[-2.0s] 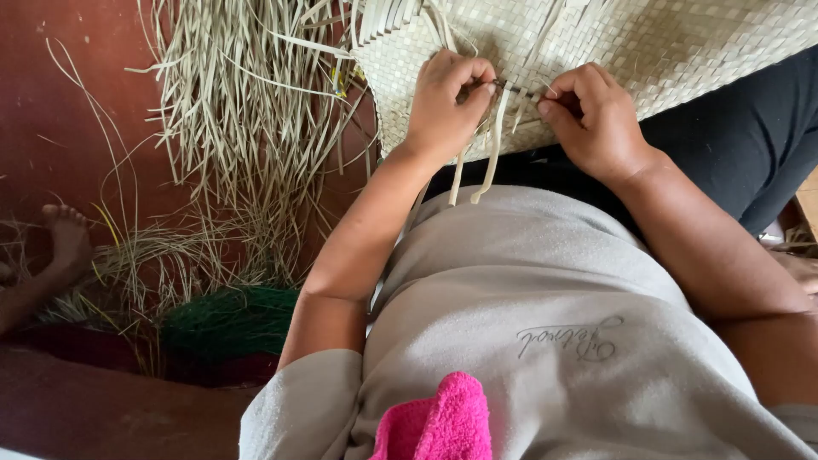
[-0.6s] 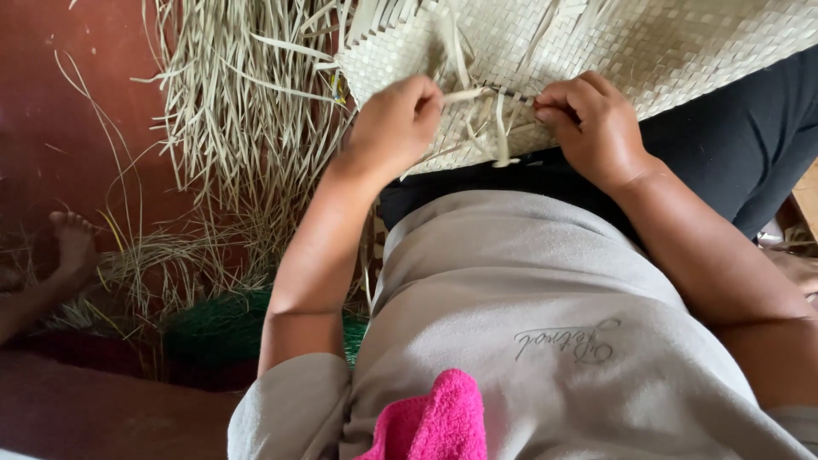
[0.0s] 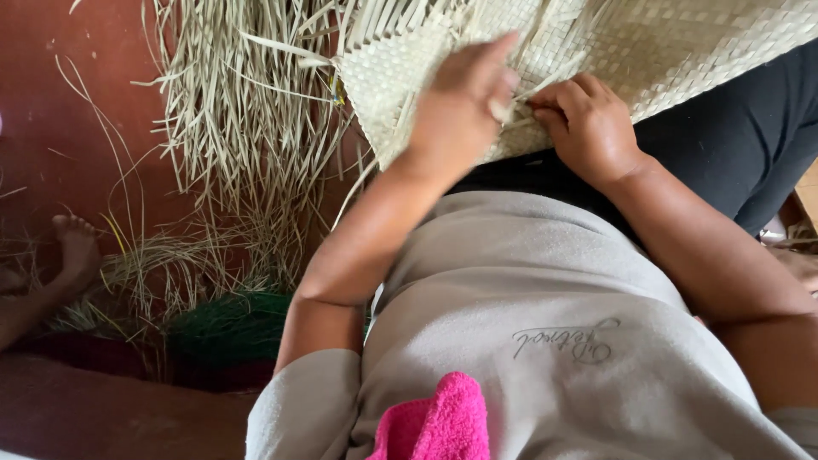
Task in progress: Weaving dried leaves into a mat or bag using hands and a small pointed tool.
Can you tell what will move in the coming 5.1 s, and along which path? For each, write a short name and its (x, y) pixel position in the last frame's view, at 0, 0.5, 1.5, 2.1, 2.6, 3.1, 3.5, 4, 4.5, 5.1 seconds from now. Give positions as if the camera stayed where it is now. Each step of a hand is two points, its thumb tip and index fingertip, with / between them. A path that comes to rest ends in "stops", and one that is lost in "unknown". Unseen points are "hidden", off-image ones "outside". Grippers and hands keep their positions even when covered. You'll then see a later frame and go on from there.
woven dried-leaf mat: (575, 54) (571, 56) (570, 68) (573, 61) (569, 51) (561, 52) (566, 57) (563, 55) (555, 55) (548, 63)
small pointed metal tool with red handle: (524, 101) (521, 102) (599, 139) (565, 131) (538, 125) (537, 125) (538, 127) (535, 128) (540, 114) (594, 129)
left hand: (503, 81)/(510, 34) (505, 149)/(509, 123) (506, 148)/(512, 115) (498, 155)/(511, 124) (466, 145)/(475, 126) unknown
right hand: (543, 111)/(542, 101) (539, 112)/(537, 103) (647, 162)/(628, 146) (814, 149)/(796, 148) (553, 123)/(539, 107) (553, 115)/(550, 97) (554, 114)/(549, 98) (559, 121)/(544, 100) (555, 116)/(562, 104) (596, 137)/(607, 134)

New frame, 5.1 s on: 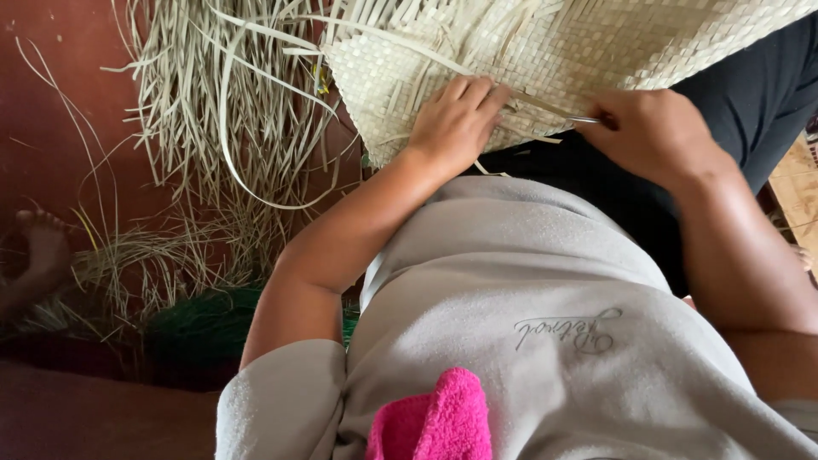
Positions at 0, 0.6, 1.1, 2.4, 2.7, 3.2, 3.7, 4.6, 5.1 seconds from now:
woven dried-leaf mat: (543, 51) (549, 49) (553, 45) (560, 41) (561, 35) (556, 33) (555, 40) (564, 32) (561, 40)
small pointed metal tool with red handle: (588, 120) (716, 133) (530, 132) (505, 84) (493, 79) (492, 85) (525, 89) (494, 80) (484, 82)
left hand: (498, 110)/(504, 84) (496, 124)/(505, 97) (490, 105)/(498, 91) (476, 144)/(477, 134) (498, 146)/(483, 145) (461, 87)/(473, 69) (459, 121)/(467, 101) (473, 61)/(461, 54) (451, 107)/(455, 97)
right hand: (590, 128)/(601, 125) (661, 130)/(670, 122) (556, 117)/(537, 107) (547, 101)/(512, 78) (535, 100)/(505, 77) (540, 107)/(509, 85) (559, 96)/(529, 84) (524, 110)/(510, 86) (525, 107)/(508, 87)

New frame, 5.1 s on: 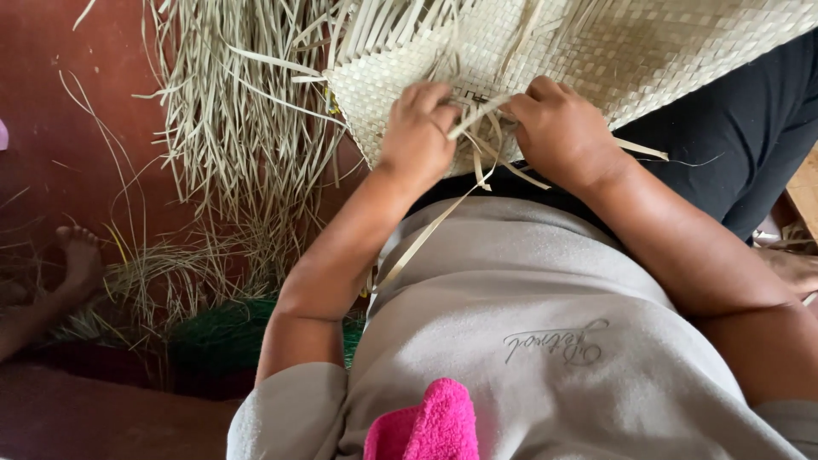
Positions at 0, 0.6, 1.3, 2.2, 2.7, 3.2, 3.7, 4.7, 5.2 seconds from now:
small pointed metal tool with red handle: (483, 100) (497, 106) (501, 109) (479, 112) stops
left hand: (452, 124)/(456, 114) (493, 147)/(479, 114) (472, 147)/(471, 122) (468, 148)/(469, 133) (463, 145)/(465, 132) (462, 147)/(459, 117) (461, 150)/(458, 122) (457, 161)/(462, 131) (458, 124)/(444, 110)
right hand: (523, 122)/(506, 104) (524, 122)/(505, 103) (522, 121)/(508, 107) (506, 119)/(493, 106) (502, 118)/(493, 105) (500, 116)/(487, 105) (503, 124)/(495, 110) (495, 126)/(492, 111) (490, 128)/(491, 110)

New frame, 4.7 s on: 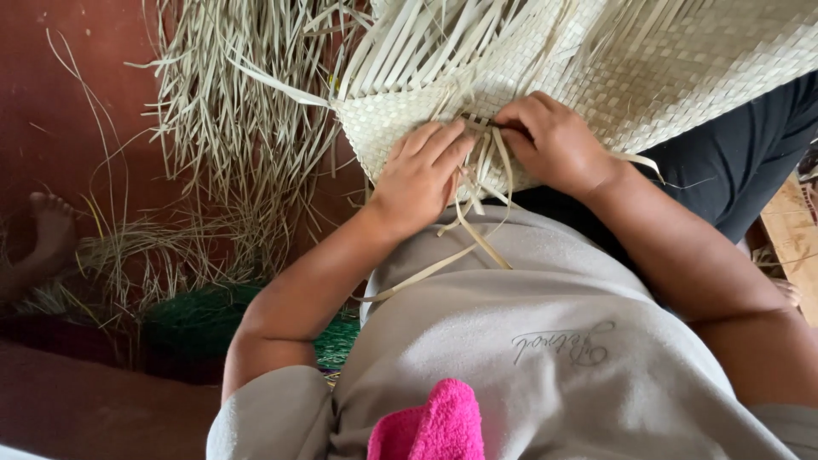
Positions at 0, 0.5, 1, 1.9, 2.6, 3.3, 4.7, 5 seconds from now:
woven dried-leaf mat: (569, 70) (572, 69) (572, 68) (571, 66) (570, 67) (548, 70) (570, 69) (565, 72)
small pointed metal tool with red handle: (488, 123) (485, 119) (488, 120) (491, 113) (502, 113) (497, 109) hidden (597, 128)
left hand: (465, 164)/(472, 135) (467, 128)/(454, 112) (454, 123)/(446, 117) (469, 149)/(464, 98) (485, 150)/(479, 125) (458, 141)/(463, 124) (401, 107)/(339, 88) (414, 112)/(394, 105)
right hand: (504, 133)/(502, 118) (499, 135)/(501, 116) (506, 129)/(507, 119) (484, 163)/(473, 145) (520, 122)/(522, 117) (524, 154)/(503, 142) (569, 178)/(563, 177) (551, 145)/(563, 153)

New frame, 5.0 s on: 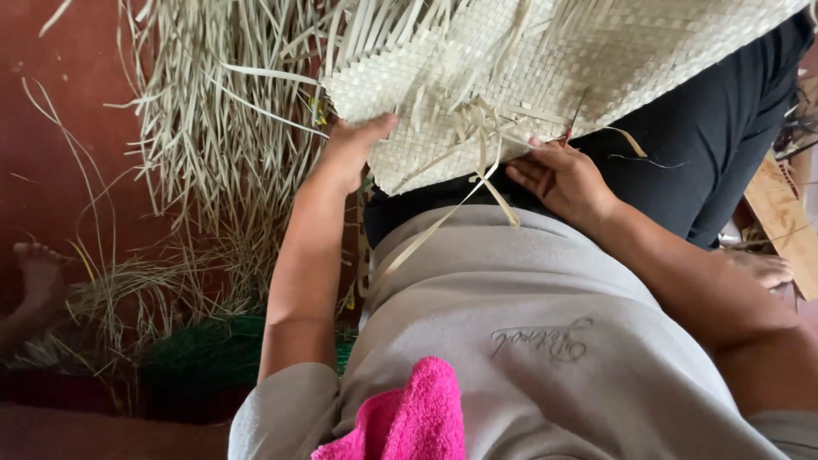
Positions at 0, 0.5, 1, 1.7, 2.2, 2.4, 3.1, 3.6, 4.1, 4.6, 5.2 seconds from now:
woven dried-leaf mat: (537, 70) (544, 65) (515, 69) (318, 111) (445, 101) (443, 96) (417, 77) (436, 100) (415, 107) (392, 104) (405, 120)
small pointed metal tool with red handle: (573, 121) (591, 110) (644, 97) hidden hidden hidden (538, 19) outside (520, 22) (513, 7) (546, 104)
flat wooden slat: hidden hidden hidden hidden hidden hidden hidden (94, 35) (94, 35) (71, 58) hidden
left hand: (395, 121)/(377, 116) (402, 105)/(399, 110) (430, 166)/(404, 138) (359, 269)/(342, 229) (377, 276)/(392, 251) (467, 151)/(456, 88) (482, 117)/(465, 84) (421, 65)/(426, 47) (205, 37)/(164, 8) (144, 72)/(123, 51) (254, 86)/(252, 64)
right hand: (530, 142)/(543, 149) (548, 99)/(538, 122) (571, 91)/(576, 91) unknown

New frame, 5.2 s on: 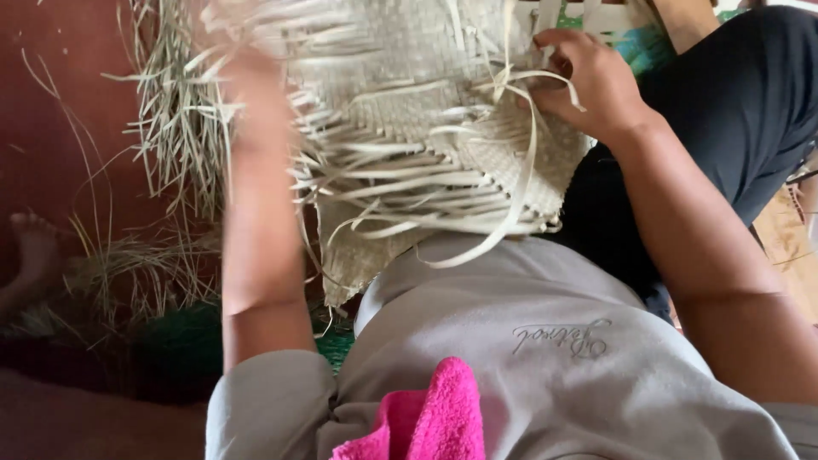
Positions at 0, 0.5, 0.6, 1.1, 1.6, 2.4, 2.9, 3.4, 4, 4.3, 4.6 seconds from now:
woven dried-leaf mat: (435, 115) (456, 118) (463, 114) (469, 104) (475, 97) (461, 92) (456, 95) (450, 92) (454, 90) (459, 95) (464, 97)
small pointed metal tool with red handle: (575, 110) (596, 188) (589, 206) (571, 188) (596, 168) (628, 95) (605, 125) (672, 100) (511, 88) (528, 132) (572, 158)
left hand: (289, 67)/(289, 45) (461, 133)/(475, 106) (467, 149)/(472, 107) (435, 151)/(464, 124) (451, 124)/(464, 113) (488, 109)/(492, 87) (503, 127)/(495, 88) (513, 128)/(496, 95) (497, 134)/(495, 99) (487, 107)/(492, 87) (524, 112)/(502, 83)
right hand: (533, 99)/(544, 38) (600, 203)/(601, 200) (589, 215)/(589, 223) (540, 206)/(538, 197) (570, 165)/(569, 150) (604, 130)/(591, 114) (585, 167)/(573, 155) (678, 140)/(661, 130) (516, 96)/(496, 71) (531, 139)/(515, 128) (544, 149)/(531, 133)

